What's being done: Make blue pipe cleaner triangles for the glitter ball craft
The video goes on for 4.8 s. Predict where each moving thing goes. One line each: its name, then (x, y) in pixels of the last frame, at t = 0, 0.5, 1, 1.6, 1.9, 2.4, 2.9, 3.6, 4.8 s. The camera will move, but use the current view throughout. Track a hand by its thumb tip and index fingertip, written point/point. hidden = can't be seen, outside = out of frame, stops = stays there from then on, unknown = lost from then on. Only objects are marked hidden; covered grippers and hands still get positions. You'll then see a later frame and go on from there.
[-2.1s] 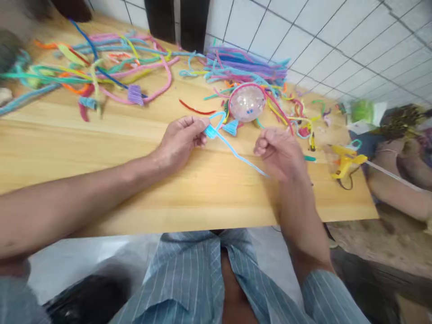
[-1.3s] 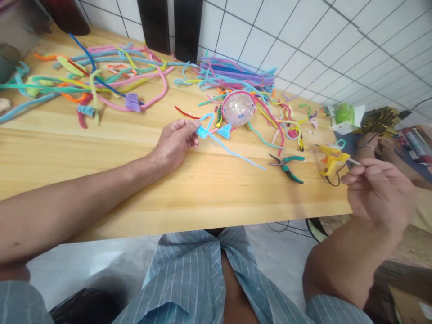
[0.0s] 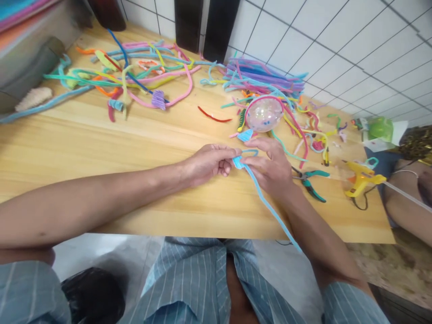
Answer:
light blue pipe cleaner, partly woven triangle with long tail: (244, 165) (248, 155) (246, 159) (245, 160) (243, 161) (242, 161) (240, 160) (239, 157) (235, 160)
left hand: (244, 152)/(237, 161) (253, 162)/(245, 157) (250, 162)/(240, 162) (252, 164)/(241, 165) (245, 165)/(238, 166) (242, 165)/(236, 166) (243, 159)/(234, 161) (246, 151)/(235, 154) (246, 147)/(236, 153)
right hand: (244, 163)/(240, 164) (238, 160)/(243, 156) (243, 157)/(245, 155) (244, 155)/(245, 153) (243, 157)/(246, 157) (245, 156)/(245, 162) (243, 161)/(238, 158) (241, 165)/(231, 162) (239, 168)/(232, 159)

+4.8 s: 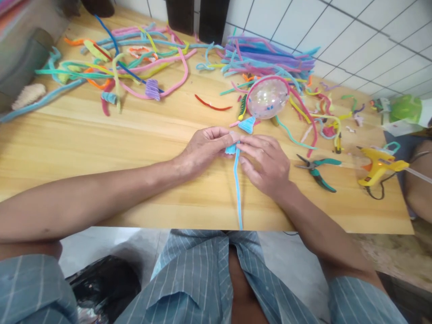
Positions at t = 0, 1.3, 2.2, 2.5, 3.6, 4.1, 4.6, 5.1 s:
light blue pipe cleaner, partly woven triangle with long tail: (236, 150) (237, 145) (233, 168) (236, 163) (244, 146) (237, 143) stops
left hand: (246, 135)/(236, 142) (256, 187)/(251, 172) (336, 165)/(311, 168) (285, 216)/(308, 183) (258, 155)/(239, 147) (249, 143)/(232, 144) (241, 129)/(228, 141) (242, 129)/(230, 144)
right hand: (241, 158)/(232, 149) (237, 144)/(229, 145) (240, 145)/(233, 148) unknown

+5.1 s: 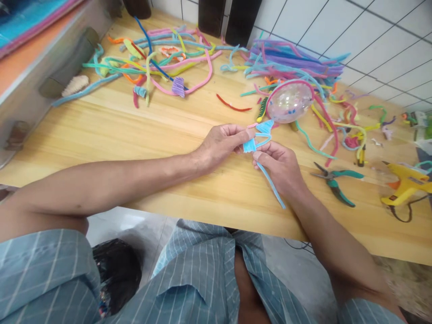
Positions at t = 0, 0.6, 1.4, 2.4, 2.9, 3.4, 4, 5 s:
light blue pipe cleaner, partly woven triangle with long tail: (253, 145) (259, 142) (260, 148) (256, 153) (255, 153) (255, 155) (256, 156) (262, 160)
left hand: (262, 131)/(248, 144) (261, 149)/(249, 150) (262, 144)/(251, 152) (261, 142)/(250, 150) (272, 147)/(247, 154) (272, 148)/(247, 156) (267, 148)/(249, 154) (266, 154)/(252, 159)
right hand: (249, 154)/(253, 156) (256, 150)/(262, 156) (254, 152)/(259, 155) (250, 156)/(256, 159) (251, 158)/(258, 160) (252, 157)/(257, 160) (255, 158)/(258, 161) (262, 160)/(261, 157)

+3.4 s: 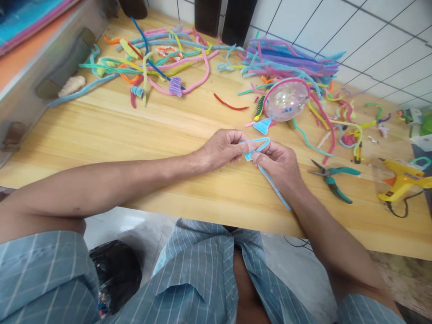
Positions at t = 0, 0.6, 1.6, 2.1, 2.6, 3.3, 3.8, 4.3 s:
left hand: (269, 146)/(245, 154) (264, 146)/(247, 152) (264, 152)/(250, 158) (263, 162)/(259, 153) (253, 159)/(240, 163) (258, 159)/(252, 161) (256, 158)/(252, 162) (254, 148)/(247, 155)
right hand: (249, 156)/(255, 159) (252, 157)/(255, 160) (260, 158)/(258, 155) (255, 152)/(258, 153) (249, 151)/(254, 152) (260, 145)/(261, 147) (259, 147)/(261, 149) (258, 153)/(253, 153)

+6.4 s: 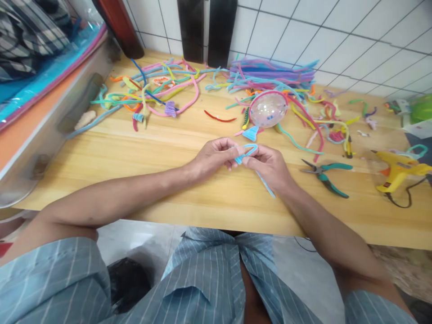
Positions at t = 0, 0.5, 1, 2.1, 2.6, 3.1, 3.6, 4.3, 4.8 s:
light blue pipe cleaner, partly woven triangle with long tail: (244, 157) (241, 147) (235, 155) (249, 151) (252, 150) (251, 154) (258, 151) (251, 153) (253, 154)
left hand: (250, 150)/(237, 154) (254, 195)/(260, 150) (295, 198)/(286, 199) (267, 120)/(245, 129) (261, 143)/(243, 150) (258, 146)/(243, 154) (250, 160)/(259, 149) (260, 155)/(249, 157) (254, 155)/(244, 158)
right hand: (239, 161)/(244, 162) (236, 158)/(241, 160) (234, 161)/(241, 164) (249, 157)/(251, 160) (251, 152)/(253, 156) (250, 157)/(256, 160) (256, 154)/(257, 157) (254, 151)/(259, 152) (257, 149)/(257, 149)

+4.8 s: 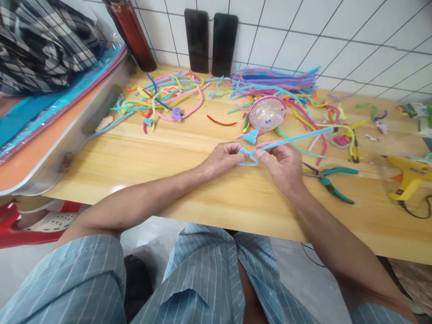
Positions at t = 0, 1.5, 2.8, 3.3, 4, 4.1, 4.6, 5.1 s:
light blue pipe cleaner, partly woven triangle with long tail: (250, 156) (243, 148) (246, 151) (249, 155) stops
left hand: (251, 157)/(242, 160) (248, 139)/(246, 143) (251, 143)/(251, 146) (259, 150)/(247, 152) (254, 151)/(244, 155) stops
right hand: (253, 151)/(254, 151) (256, 153)/(249, 149) (243, 156)/(247, 162) (246, 158)/(252, 161) stops

